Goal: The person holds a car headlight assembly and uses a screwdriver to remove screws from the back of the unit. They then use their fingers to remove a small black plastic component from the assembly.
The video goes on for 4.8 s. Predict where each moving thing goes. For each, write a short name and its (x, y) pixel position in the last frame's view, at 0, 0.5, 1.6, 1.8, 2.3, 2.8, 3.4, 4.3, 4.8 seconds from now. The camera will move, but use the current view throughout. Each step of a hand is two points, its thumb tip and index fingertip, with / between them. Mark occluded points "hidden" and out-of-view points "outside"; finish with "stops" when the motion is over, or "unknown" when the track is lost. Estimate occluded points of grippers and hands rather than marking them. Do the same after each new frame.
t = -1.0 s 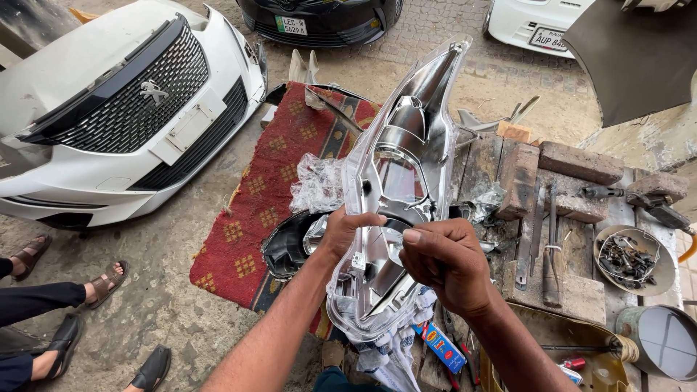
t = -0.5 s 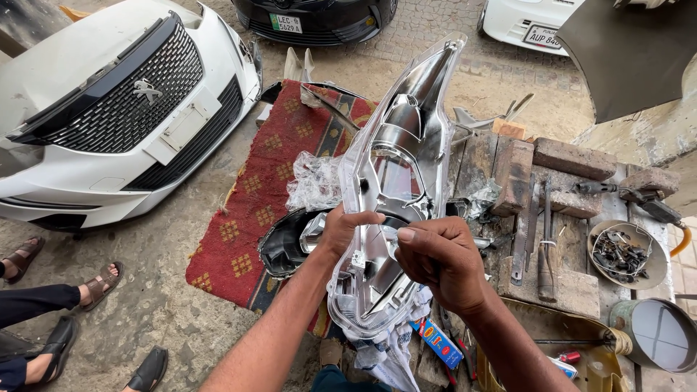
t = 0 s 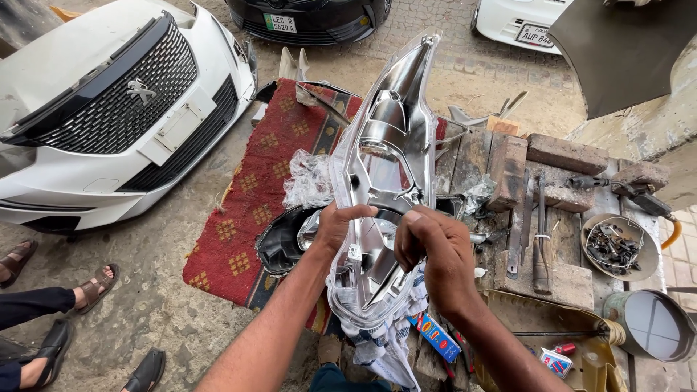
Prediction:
chrome and clear headlight assembly: (383, 187) (390, 188) (395, 182) (399, 182) (410, 182) (409, 184) (402, 186) (418, 188) (415, 186)
screwdriver: (396, 224) (396, 228) (411, 224) (414, 226) hidden hidden (420, 233) hidden hidden
left hand: (366, 212)/(358, 202) (377, 214)/(368, 202) (385, 210)/(376, 198) (387, 210)/(377, 196) (396, 213)/(387, 200) (396, 216)/(387, 202) (398, 217)/(388, 202) (393, 222)/(387, 211) (392, 217)/(386, 203)
right hand: (411, 214)/(412, 256) (402, 252)/(431, 270) (412, 227)/(436, 254) (417, 225)/(436, 260) (413, 241)/(445, 268) (407, 249)/(439, 279) (425, 209)/(436, 265) (411, 249)/(454, 288) (409, 228)/(434, 284)

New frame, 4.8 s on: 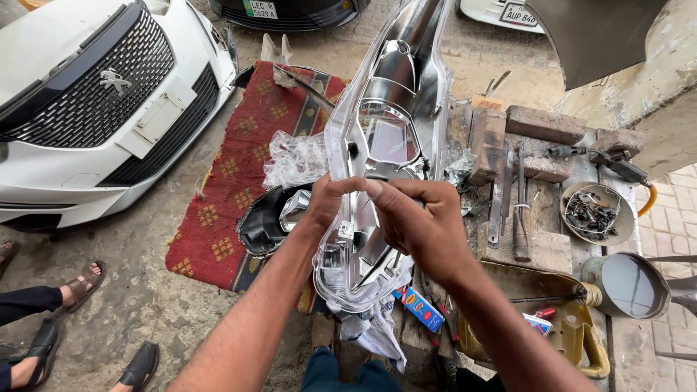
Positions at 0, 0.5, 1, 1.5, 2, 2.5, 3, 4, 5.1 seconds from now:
chrome and clear headlight assembly: (387, 154) (387, 152) (384, 155) (385, 153) (387, 150) (389, 148) (388, 150) (377, 148) (366, 148)
left hand: (365, 185)/(360, 173) (371, 182)/(364, 168) (371, 189)/(363, 178) (369, 185)/(360, 174) (373, 181)/(363, 172) (374, 183)/(365, 172) (373, 182)/(366, 173) (365, 184)/(357, 172) (353, 177)/(345, 167)
right hand: (369, 183)/(397, 238) (380, 176)/(407, 233) (378, 196)/(421, 234) (391, 164)/(425, 220) (412, 153)/(418, 217) (384, 174)/(419, 221) (385, 167)/(416, 215) (374, 180)/(413, 215) (435, 239)/(437, 249)

